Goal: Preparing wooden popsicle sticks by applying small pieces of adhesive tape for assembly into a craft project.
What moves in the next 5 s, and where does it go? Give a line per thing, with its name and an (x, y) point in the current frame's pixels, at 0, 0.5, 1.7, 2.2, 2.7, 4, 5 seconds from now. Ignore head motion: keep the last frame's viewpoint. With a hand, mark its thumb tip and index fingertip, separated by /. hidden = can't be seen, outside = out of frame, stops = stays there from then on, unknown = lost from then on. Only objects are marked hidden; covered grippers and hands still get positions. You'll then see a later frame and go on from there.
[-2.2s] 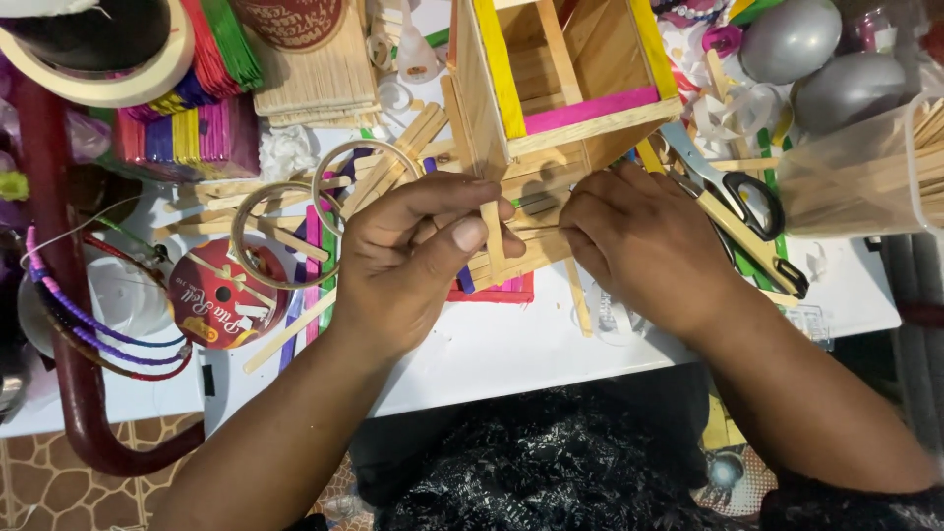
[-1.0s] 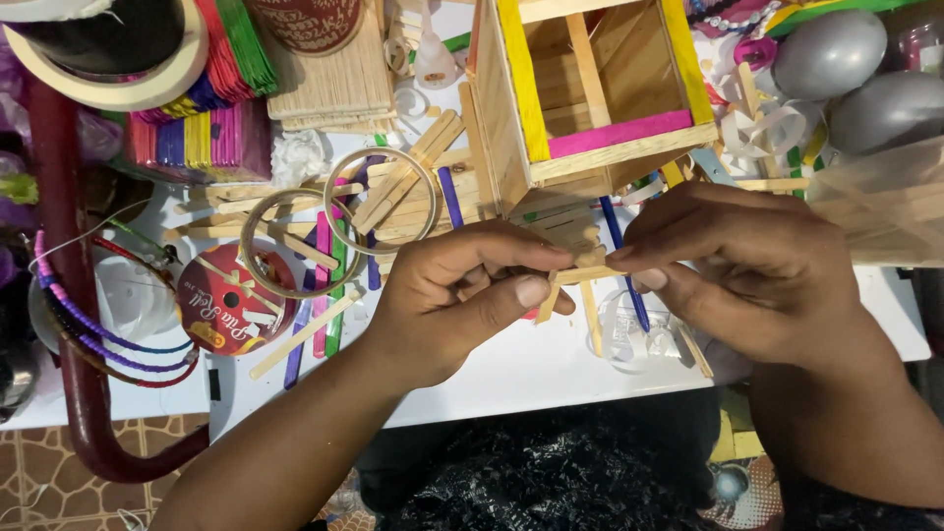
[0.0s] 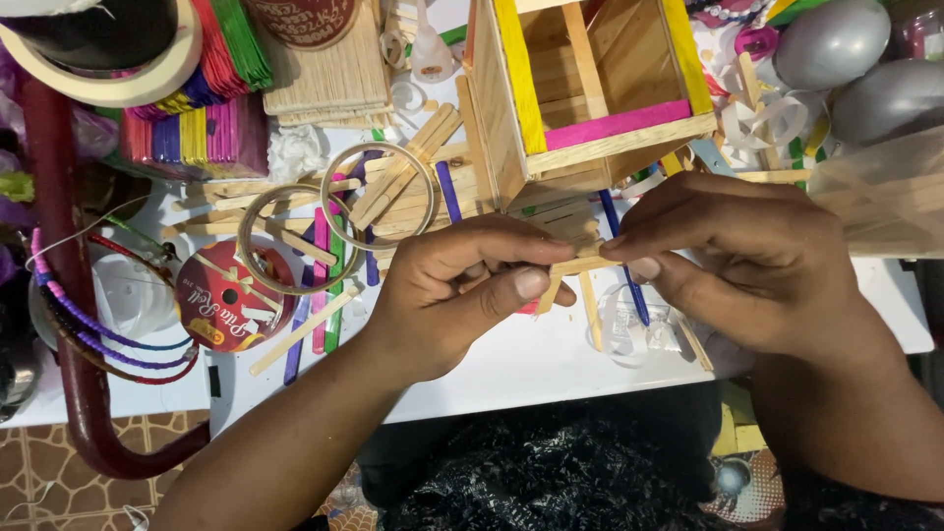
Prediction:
small wooden popsicle-stick panel: (558, 279) (560, 275) (553, 253) (552, 245) (549, 250) (575, 217) (599, 231)
plain cut popsicle stick: (587, 264) (586, 259) (577, 238) (568, 240) (557, 249) hidden hidden
left hand: (538, 284)/(560, 253) (537, 277)/(557, 250) (532, 262)/(550, 230) (538, 255)/(540, 230) (527, 253)/(531, 202) (515, 250)/(525, 226) (528, 269)/(548, 251)
right hand: (633, 265)/(612, 256) (631, 259)/(609, 247) (636, 238)/(602, 232) (625, 237)/(593, 234) (602, 254)/(582, 242) (557, 247)/(564, 225) (646, 274)/(660, 153)

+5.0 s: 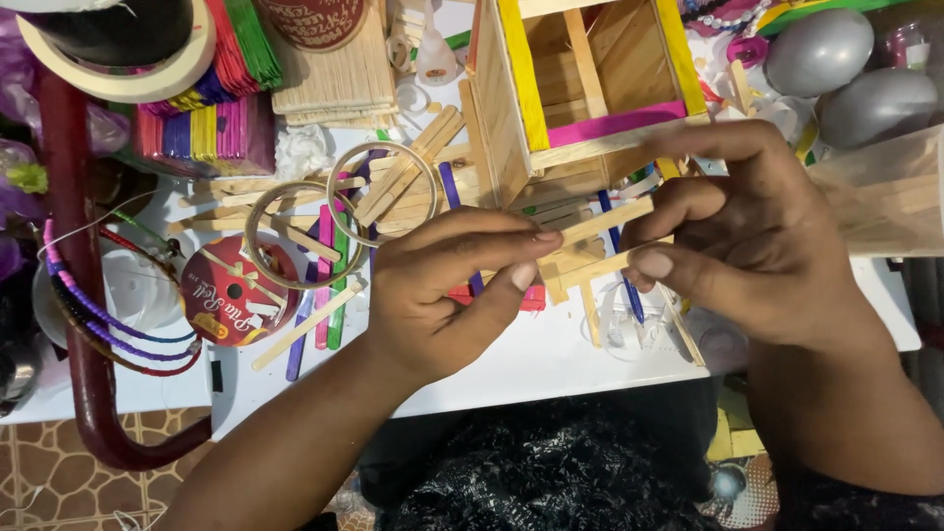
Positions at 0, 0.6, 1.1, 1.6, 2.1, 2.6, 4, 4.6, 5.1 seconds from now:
small wooden popsicle-stick panel: (597, 224) (607, 241) (605, 245) (601, 248) (595, 251) (583, 264) (571, 250) (575, 253) (586, 249)
left hand: (529, 261)/(548, 243) (543, 269)/(560, 252) (543, 269)/(564, 251) (542, 263)/(558, 248) (534, 266)/(554, 251) (528, 265)/(551, 261) (521, 252)/(510, 211) (525, 256)/(521, 232) (528, 256)/(526, 226)
right hand: (643, 267)/(655, 151) (632, 264)/(647, 122) (628, 261)/(642, 123) (622, 266)/(625, 164) (620, 270)/(619, 233) (602, 273)/(595, 258) (623, 250)/(630, 259) (606, 281)/(597, 232) (618, 278)/(618, 228)

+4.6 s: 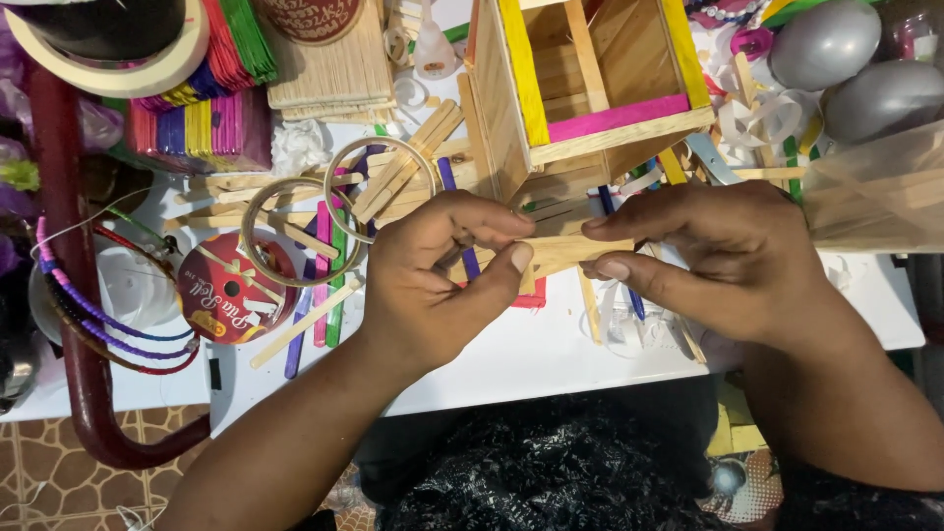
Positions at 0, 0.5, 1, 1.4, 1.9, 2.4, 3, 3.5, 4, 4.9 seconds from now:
small wooden popsicle-stick panel: (575, 249) (586, 245) (556, 249) (550, 260) (542, 229) (544, 229) (530, 242) (558, 209) (585, 229) (584, 244)
plain cut popsicle stick: hidden hidden hidden hidden hidden hidden hidden (575, 301) (573, 267) (581, 259)
left hand: (524, 252)/(520, 228) (528, 252)/(525, 222) (529, 248)/(532, 197) (529, 243)/(512, 195) (544, 253)/(514, 177) (550, 255)/(521, 186) (507, 243)/(472, 219) (509, 236)/(495, 218) (530, 247)/(529, 223) (543, 258)/(542, 224)
right hand: (607, 278)/(598, 228) (619, 275)/(619, 223) (583, 278)/(582, 256) (561, 303)/(559, 300) (571, 270)/(549, 275) (568, 275)/(559, 288) (584, 260)/(586, 236) (621, 300)/(610, 288) (619, 277)/(661, 86) (612, 264)/(642, 95)

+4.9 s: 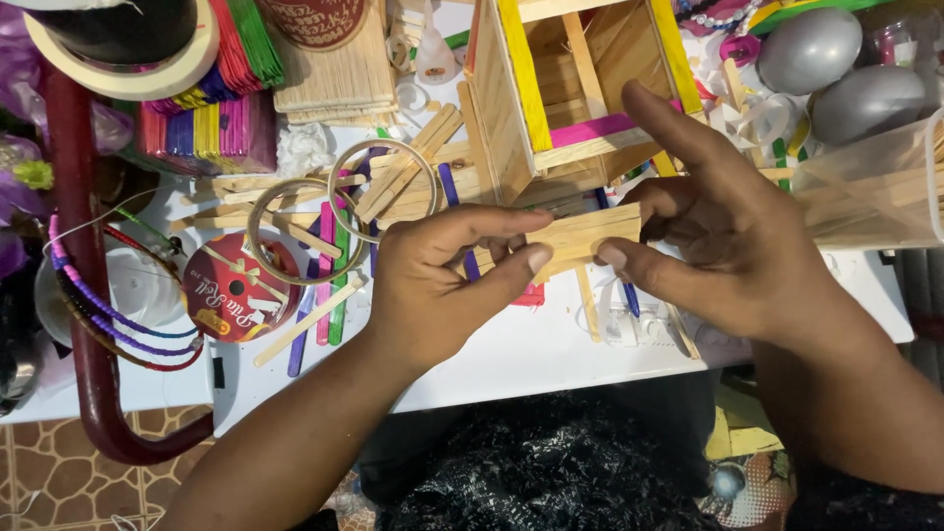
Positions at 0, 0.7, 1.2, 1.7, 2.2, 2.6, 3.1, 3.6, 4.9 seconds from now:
small wooden popsicle-stick panel: (581, 239) (586, 243) (591, 250) (596, 248) (571, 276) (554, 266) (545, 270) (551, 260) (522, 249)
left hand: (542, 254)/(540, 221) (544, 261)/(542, 231) (551, 270)/(545, 215) (549, 263)/(532, 262) (562, 283)/(553, 284) (560, 274)/(549, 261) (565, 283)/(552, 278) (568, 276)/(549, 278) (556, 281)/(547, 262)
right hand: (608, 258)/(634, 95) (616, 258)/(614, 233) (610, 272)/(633, 288) (614, 270)/(641, 283) (579, 283)/(580, 274) (582, 279)/(585, 270) (586, 276)/(590, 269) (598, 258)/(605, 251) (665, 274)/(659, 265)

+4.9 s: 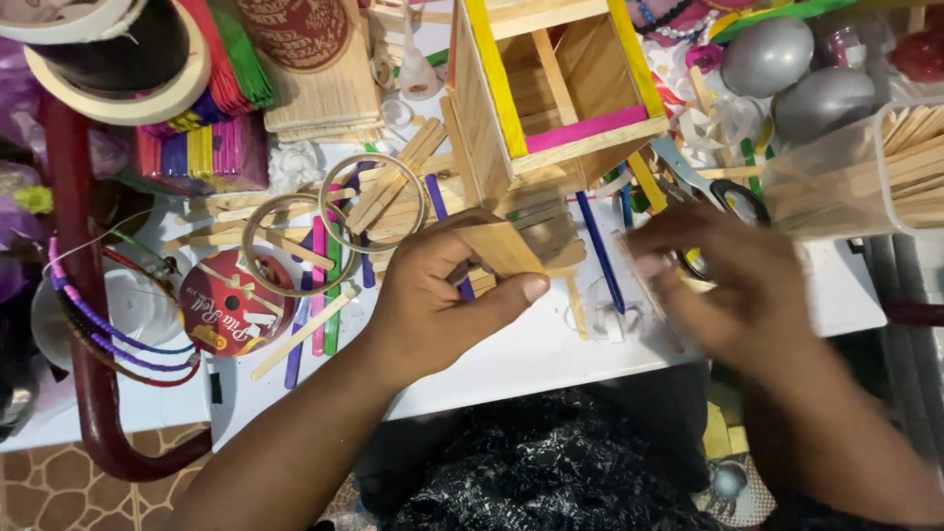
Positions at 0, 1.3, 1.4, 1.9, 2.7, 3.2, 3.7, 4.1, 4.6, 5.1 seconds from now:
small wooden popsicle-stick panel: (506, 251) (475, 192) (474, 185) (473, 189) (455, 204) (460, 232) (483, 231) stops
black-handled scissors: (699, 183) (699, 183) (699, 183) (699, 188) (717, 221) (681, 362) (580, 359) (555, 345) (554, 336) (548, 332)
yellow utility knife: hidden (721, 220) (693, 240) (621, 292) stops
left hand: (540, 279)/(530, 262) (497, 234)/(473, 238) (498, 230)/(480, 238) (497, 230)/(477, 240) (496, 242)/(487, 207) (503, 271)/(500, 241) (519, 287)/(513, 258) stops
right hand: (642, 269)/(636, 261) (741, 233)/(727, 191) (707, 266)/(688, 217) (727, 247)/(713, 204) (727, 281)/(714, 199) (680, 459)/(652, 343) (618, 448)/(575, 340) (613, 442)/(558, 340) (596, 414)/(556, 338) (588, 407)/(551, 336)

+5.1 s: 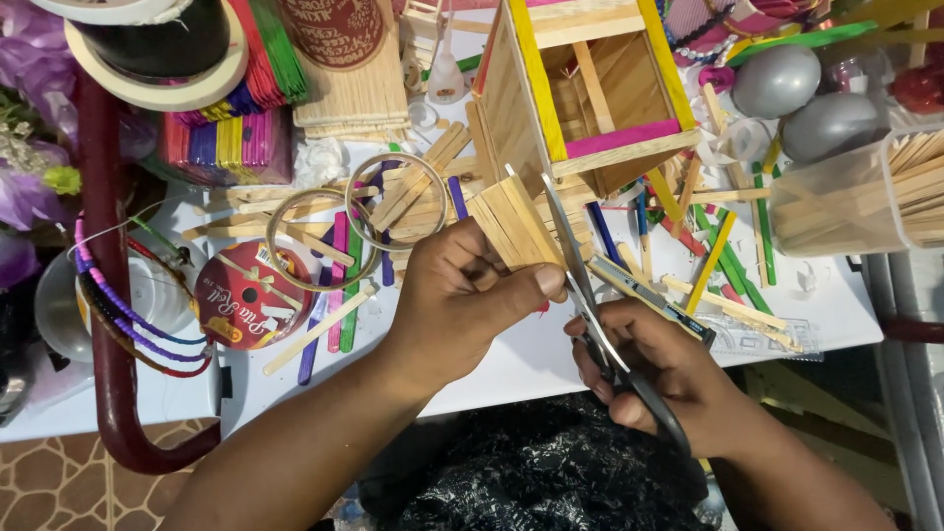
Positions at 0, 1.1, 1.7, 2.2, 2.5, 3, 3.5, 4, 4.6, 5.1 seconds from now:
small wooden popsicle-stick panel: (515, 227) (504, 216) (484, 204) (496, 222) (504, 224) (481, 286) (439, 268) (500, 310) (520, 326) (504, 286)
black-handled scissors: (596, 324) (586, 320) (593, 335) (636, 352) (634, 363) (610, 385) (781, 419) (741, 220) (719, 203) (739, 191)
left hand: (551, 279)/(542, 263) (547, 268)/(548, 224) (524, 249)/(527, 234) (516, 275)/(555, 244) (527, 294)/(554, 261) (549, 329)/(515, 290) (516, 297)/(485, 271) (553, 283)/(530, 278) (582, 330)/(565, 308) (567, 309)/(548, 290)
right hand: (616, 405)/(573, 336) (595, 402)/(563, 330) (631, 416)/(565, 358) (754, 407)/(603, 401) (742, 402)/(597, 405) (734, 412)/(586, 430) (720, 506)/(694, 479) (733, 279)/(760, 211) (713, 250)/(736, 211) (639, 257)/(638, 201)

